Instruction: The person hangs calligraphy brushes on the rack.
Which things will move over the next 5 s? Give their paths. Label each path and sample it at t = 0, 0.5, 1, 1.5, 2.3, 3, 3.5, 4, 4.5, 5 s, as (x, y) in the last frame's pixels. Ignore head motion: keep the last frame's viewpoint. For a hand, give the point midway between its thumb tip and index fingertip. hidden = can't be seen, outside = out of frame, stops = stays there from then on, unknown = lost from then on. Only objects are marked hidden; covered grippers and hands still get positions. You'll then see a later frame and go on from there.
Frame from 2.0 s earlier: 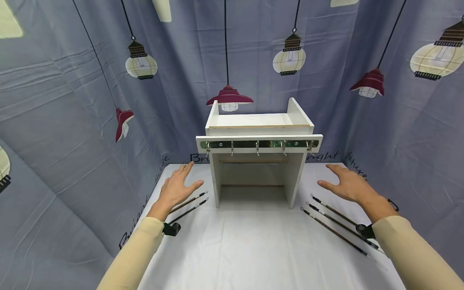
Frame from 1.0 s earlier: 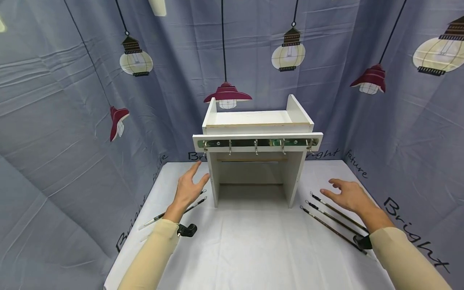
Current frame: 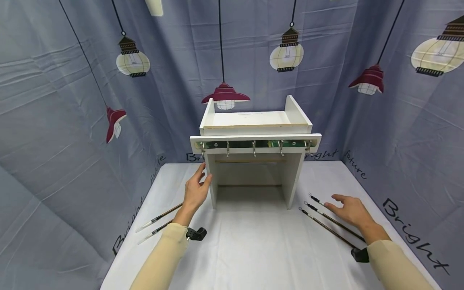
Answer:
brown calligraphy brush: (344, 217) (344, 217) (344, 217) (344, 217) (344, 217) (346, 216) (347, 217) (349, 209) (352, 198) (357, 196)
right hand: (336, 201) (336, 205) (338, 208) (340, 210) (342, 209) (341, 210) (342, 211) (344, 201) (351, 190) (356, 187)

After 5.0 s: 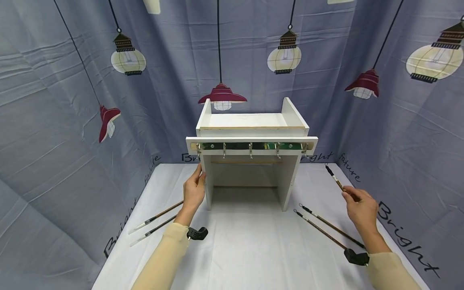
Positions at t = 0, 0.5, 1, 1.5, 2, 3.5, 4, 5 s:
brown calligraphy brush: (352, 200) (351, 200) (346, 199) (340, 198) (332, 198) (316, 201) stops
right hand: (351, 190) (351, 188) (347, 188) (343, 188) (336, 186) (320, 191) stops

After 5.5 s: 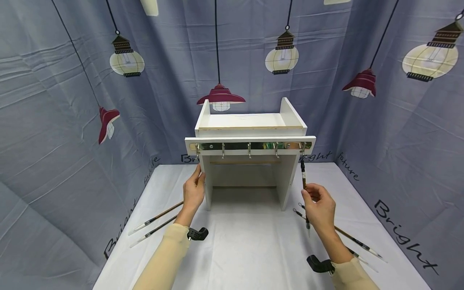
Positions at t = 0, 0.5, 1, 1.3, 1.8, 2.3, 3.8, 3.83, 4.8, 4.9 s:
brown calligraphy brush: (305, 197) (298, 195) (295, 189) stops
right hand: (311, 189) (306, 186) (303, 183) (302, 181) (301, 181) (302, 182) (329, 207) (329, 208) (332, 220) (332, 220)

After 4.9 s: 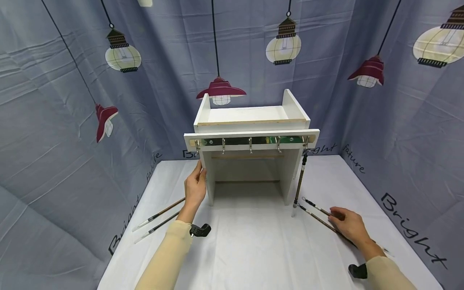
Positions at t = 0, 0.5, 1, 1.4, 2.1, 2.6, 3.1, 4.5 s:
brown calligraphy brush: (340, 222) (340, 222) (340, 222) (339, 222) (340, 215) (344, 209) (347, 202) (332, 190)
right hand: (337, 214) (336, 214) (334, 214) (333, 214) (334, 208) (339, 199) (343, 191) (333, 177)

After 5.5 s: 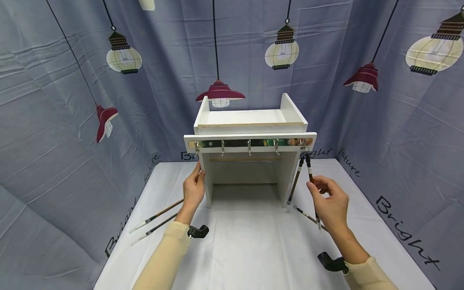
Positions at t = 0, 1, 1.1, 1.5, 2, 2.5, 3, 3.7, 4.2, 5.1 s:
brown calligraphy brush: (314, 193) (296, 194) (294, 195) (290, 196) (288, 195) (285, 196) (281, 196) (275, 194) (272, 190) (272, 186)
right hand: (317, 181) (299, 185) (296, 186) (292, 186) (289, 185) (287, 186) (285, 187) (281, 185) (278, 188) (281, 192)

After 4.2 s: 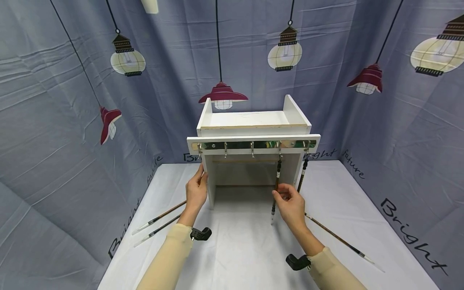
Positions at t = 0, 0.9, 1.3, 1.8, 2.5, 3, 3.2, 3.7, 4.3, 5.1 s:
right hand: (281, 190) (284, 194) (291, 197) (302, 197) (325, 206) (330, 212) (331, 215) (330, 220) (331, 223) (330, 226)

